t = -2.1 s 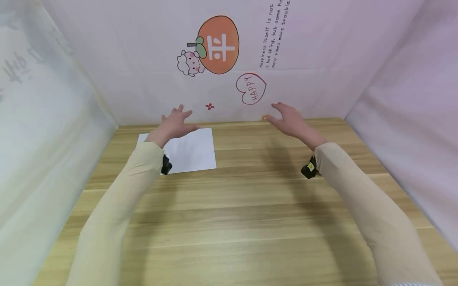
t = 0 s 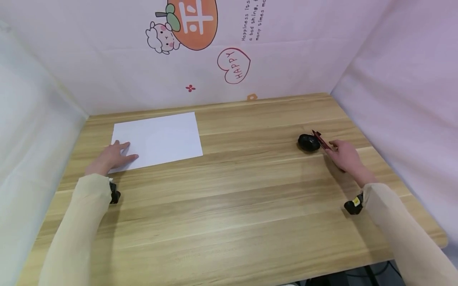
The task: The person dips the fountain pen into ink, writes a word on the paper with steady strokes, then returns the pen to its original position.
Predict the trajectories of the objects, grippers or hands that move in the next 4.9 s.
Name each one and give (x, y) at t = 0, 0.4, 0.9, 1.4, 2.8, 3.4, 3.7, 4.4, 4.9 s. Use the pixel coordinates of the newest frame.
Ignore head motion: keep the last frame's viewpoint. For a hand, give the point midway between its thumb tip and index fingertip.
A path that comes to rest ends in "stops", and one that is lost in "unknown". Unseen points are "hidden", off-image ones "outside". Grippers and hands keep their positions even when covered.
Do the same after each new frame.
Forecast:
white sheet of paper: (156, 141) (157, 141) hidden hidden (219, 152) (231, 156) stops
dark red fountain pen: (328, 149) (327, 147) (330, 145) (328, 146) (334, 132) (335, 133) (332, 133) (327, 127) (321, 127)
right hand: (332, 145) (332, 150) (335, 143) (332, 140) (332, 132) (331, 134) (328, 136) (323, 132) (318, 134)

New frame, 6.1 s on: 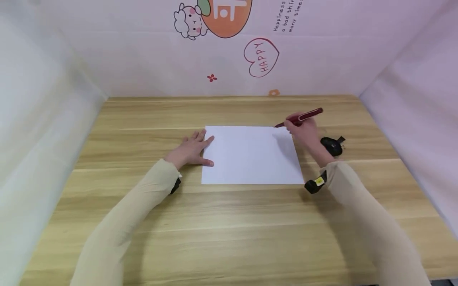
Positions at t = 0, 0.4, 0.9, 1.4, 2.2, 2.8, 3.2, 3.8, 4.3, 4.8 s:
dark red fountain pen: (298, 118) (257, 121) (243, 124) (245, 124) (253, 126) (258, 125) (262, 126) (268, 127) (273, 127) (278, 128)
right hand: (290, 121) (251, 124) (238, 127) (239, 127) (247, 127) (252, 127) (255, 127) (261, 128) (266, 128) (271, 129)

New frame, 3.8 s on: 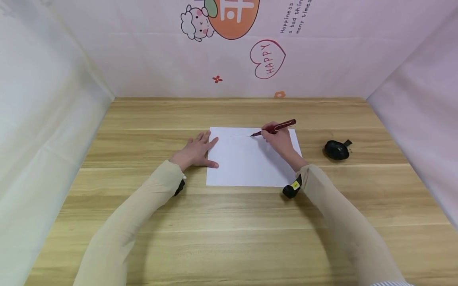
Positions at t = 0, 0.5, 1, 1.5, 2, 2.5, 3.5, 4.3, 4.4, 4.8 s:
dark red fountain pen: (273, 129) (278, 129) (284, 130) (289, 131) (295, 131) (301, 132) (308, 133) (315, 134) (316, 134) (320, 135)
right hand: (266, 130) (271, 130) (277, 131) (282, 131) (287, 132) (293, 132) (299, 133) (307, 133) (307, 133) (311, 134)

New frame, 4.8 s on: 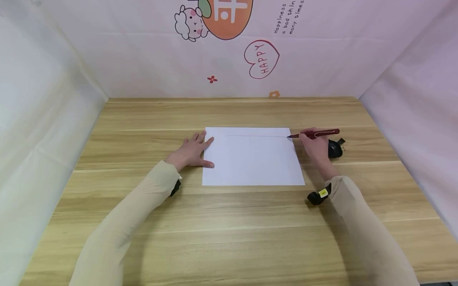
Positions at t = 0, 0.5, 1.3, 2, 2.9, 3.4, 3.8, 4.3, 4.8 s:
dark red fountain pen: (313, 134) (308, 127) (270, 122) (272, 126) (274, 132) (274, 134) (275, 137) (274, 140) (273, 143)
right hand: (305, 133) (298, 127) (264, 124) (266, 128) (267, 132) (268, 135) (268, 138) (267, 140) (265, 144)

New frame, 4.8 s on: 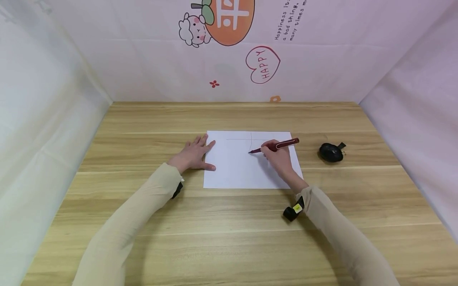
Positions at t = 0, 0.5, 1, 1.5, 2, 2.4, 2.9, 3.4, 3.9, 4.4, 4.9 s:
dark red fountain pen: (274, 146) (273, 149) (273, 152) (272, 155) (272, 158) (270, 161) (270, 164) (268, 167) (267, 170) (265, 171) (265, 173)
right hand: (266, 147) (265, 150) (264, 153) (263, 156) (263, 158) (261, 162) (260, 165) (259, 168) (258, 171) (256, 173) (256, 175)

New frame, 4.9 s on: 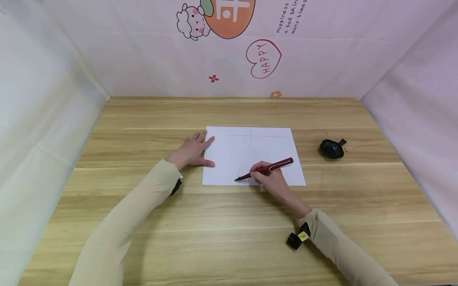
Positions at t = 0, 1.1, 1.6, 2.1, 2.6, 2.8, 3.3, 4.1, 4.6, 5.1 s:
dark red fountain pen: (265, 170) (280, 130) (275, 123) (273, 127) (276, 130) (277, 131) (278, 131) stops
right hand: (255, 172) (270, 131) (268, 124) (267, 129) (270, 131) (270, 132) (271, 133) (274, 133) stops

